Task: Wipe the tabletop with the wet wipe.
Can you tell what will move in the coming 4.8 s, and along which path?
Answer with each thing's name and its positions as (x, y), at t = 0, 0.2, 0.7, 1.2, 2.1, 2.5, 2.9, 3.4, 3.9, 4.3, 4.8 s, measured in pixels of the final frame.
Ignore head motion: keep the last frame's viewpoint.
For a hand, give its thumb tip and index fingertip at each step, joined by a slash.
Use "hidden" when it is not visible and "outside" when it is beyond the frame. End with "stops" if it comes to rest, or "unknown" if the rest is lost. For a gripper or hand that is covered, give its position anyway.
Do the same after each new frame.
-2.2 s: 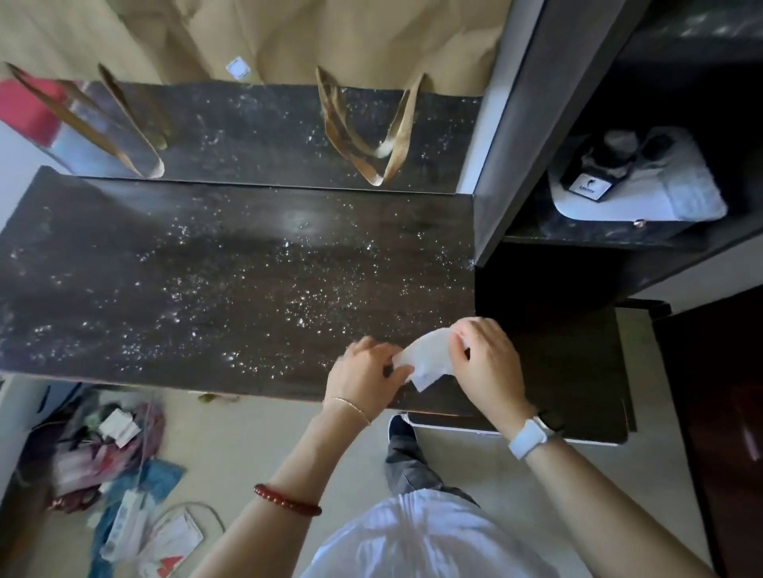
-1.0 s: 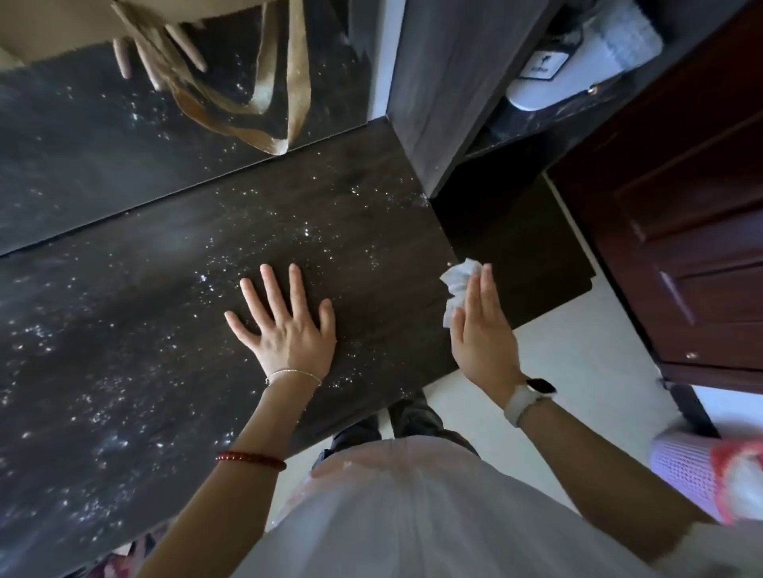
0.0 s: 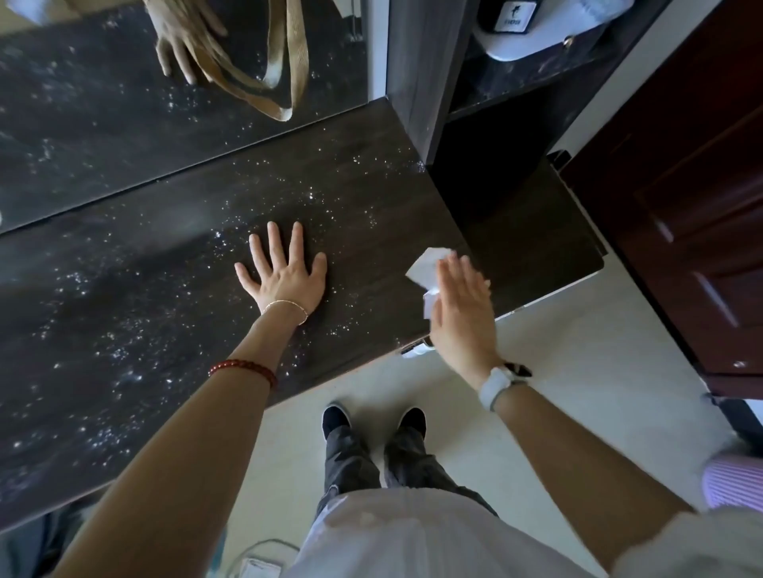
white wet wipe: (430, 275) (296, 377) (285, 334) (337, 261) (375, 214) (404, 173) (387, 164) (346, 131) (283, 140) (321, 134) (250, 154)
left hand: (320, 254)/(296, 223) (294, 257)/(282, 226) (227, 299)/(205, 262) (220, 296)/(204, 260) (247, 223)/(222, 195) (248, 225)/(224, 197) (247, 224)/(223, 196) (248, 222)/(222, 193) (238, 221)/(225, 191) (143, 254)/(130, 230) (92, 282)/(86, 257)
right hand: (439, 297)/(444, 257) (322, 394)/(307, 360) (308, 349)/(297, 310) (345, 279)/(352, 244) (383, 236)/(393, 203) (381, 212)/(399, 176) (373, 201)/(381, 167) (330, 155)/(341, 132) (273, 162)/(281, 138) (309, 151)/(324, 126) (239, 170)/(252, 152)

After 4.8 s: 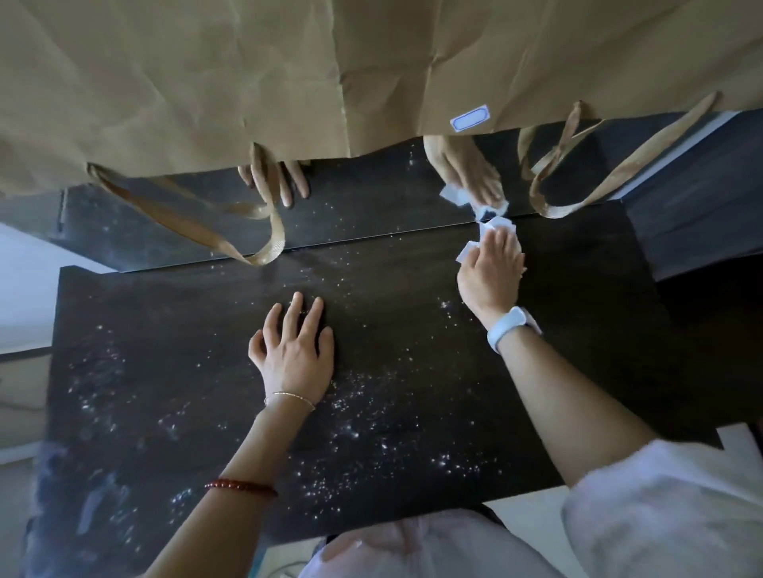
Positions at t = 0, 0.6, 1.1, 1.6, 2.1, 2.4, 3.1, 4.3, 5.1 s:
white wet wipe: (491, 234) (439, 248) (415, 291) (525, 272) (531, 301) (423, 426) (585, 380) (535, 344) (580, 379)
left hand: (324, 325)/(317, 296) (282, 359)/(277, 331) (310, 389)/(298, 350) (327, 391)/(311, 353) (326, 388)/(309, 352) (327, 388)/(312, 351) (393, 394)/(372, 352) (390, 393)/(371, 354) (371, 400)/(365, 367)
right hand: (479, 248)/(487, 229) (428, 266)/(434, 241) (427, 315)/(414, 282) (518, 291)/(520, 265) (526, 328)/(529, 296) (444, 458)/(414, 421) (560, 415)/(571, 373) (523, 387)/(507, 353) (551, 405)/(561, 365)

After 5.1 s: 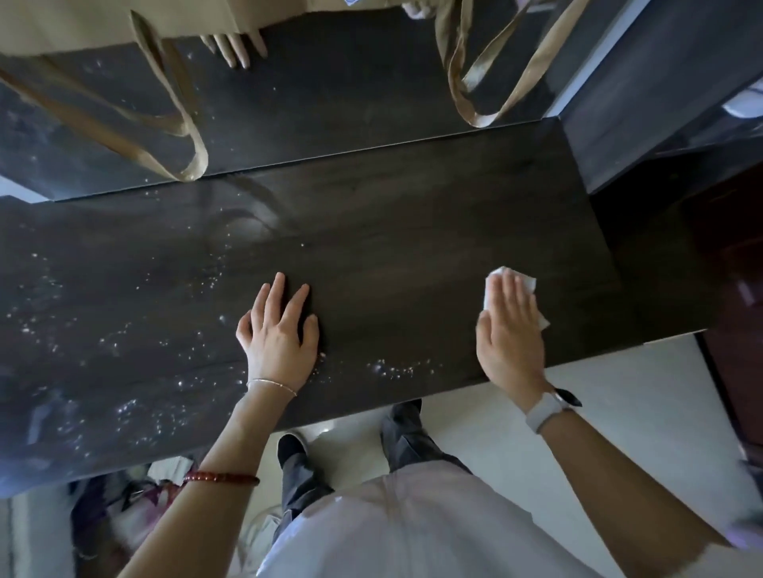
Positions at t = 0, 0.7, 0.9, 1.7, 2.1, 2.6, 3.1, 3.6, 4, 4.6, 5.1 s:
white wet wipe: (510, 286) (344, 352) (200, 363) (21, 430) outside (124, 410) (304, 317) (299, 259) (173, 265) (163, 215) (89, 298)
left hand: (309, 314)/(304, 284) (64, 417)/(19, 390) (56, 420)/(24, 388) outside outside (4, 461)/outside (27, 392)/outside (41, 380)/outside (40, 374)/outside (37, 376)/outside (41, 374)/outside
right hand: (484, 313)/(494, 276) (312, 372)/(331, 338) (158, 397)/(179, 351) (10, 489)/outside outside (95, 452)/(112, 405) (277, 328)/(300, 298) (275, 279)/(292, 246) (156, 304)/(151, 266) (145, 244)/(141, 208) (76, 348)/(62, 311)

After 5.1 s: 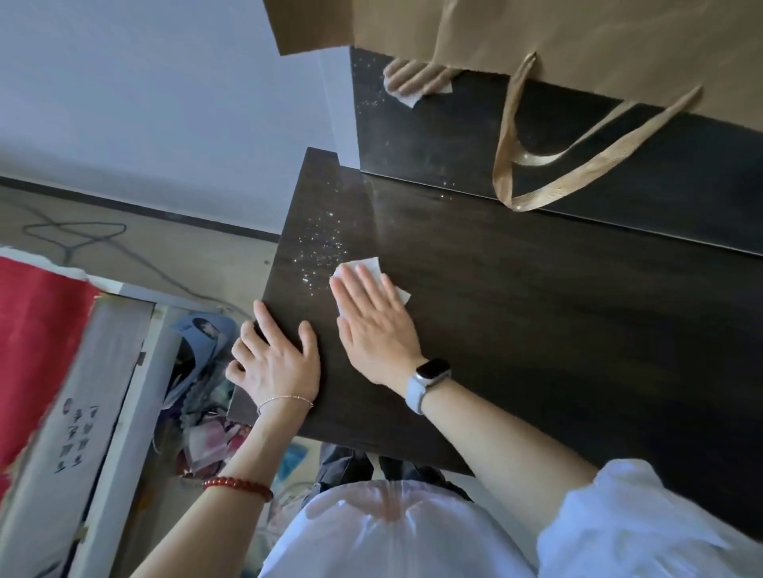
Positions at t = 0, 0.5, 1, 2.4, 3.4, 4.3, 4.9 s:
white wet wipe: (367, 275) (407, 205) (365, 193) (321, 330) (443, 223) (299, 409) (510, 420)
left hand: (300, 324)/(254, 306) (292, 323)/(263, 290) (291, 326)/(261, 289) (347, 370)/(346, 334) (463, 255)/(472, 220) (324, 444)/(336, 405) (536, 468)/(547, 427)
right hand: (343, 316)/(338, 276) (379, 217)/(402, 185) (340, 211)/(357, 174) (399, 308)/(390, 278) (490, 329)/(493, 298) (412, 442)/(418, 401) (614, 495)/(626, 459)

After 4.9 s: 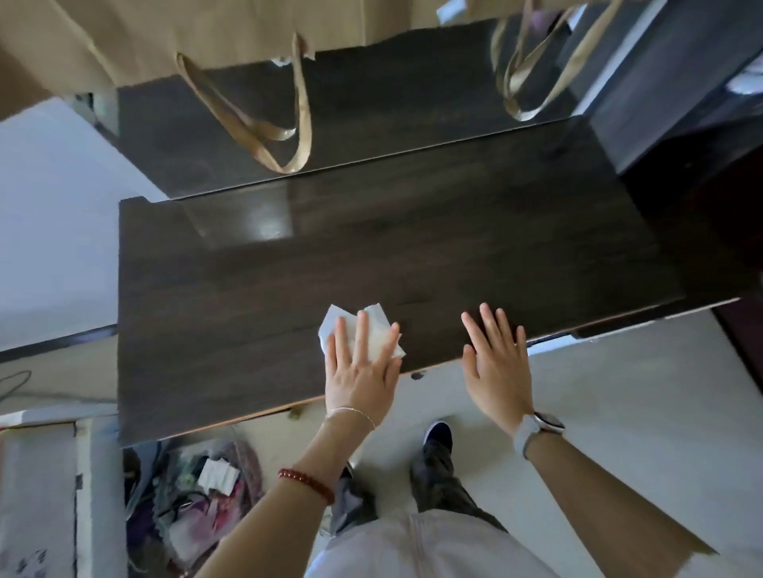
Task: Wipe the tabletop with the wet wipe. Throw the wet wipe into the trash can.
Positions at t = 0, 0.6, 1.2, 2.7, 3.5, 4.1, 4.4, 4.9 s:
white wet wipe: (360, 330) (585, 292) (264, 382) (742, 512) outside outside outside hidden
left hand: (395, 356)/(392, 321) (590, 324)/(621, 294) (248, 431)/(268, 377) (729, 478)/(735, 496) outside outside outside outside
right hand: (468, 348)/(465, 317) (622, 335)/(637, 298) (418, 378)/(419, 332) (756, 534)/outside outside outside outside outside

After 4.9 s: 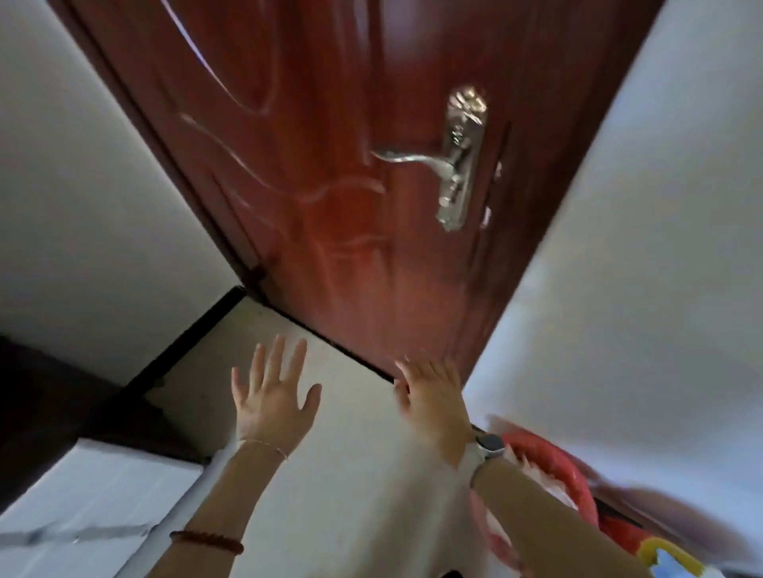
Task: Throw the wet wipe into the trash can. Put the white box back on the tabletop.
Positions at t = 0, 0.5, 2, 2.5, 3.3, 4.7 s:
left hand: (319, 379)/(300, 335) outside outside outside outside outside
right hand: (397, 376)/(394, 352) outside outside outside outside outside

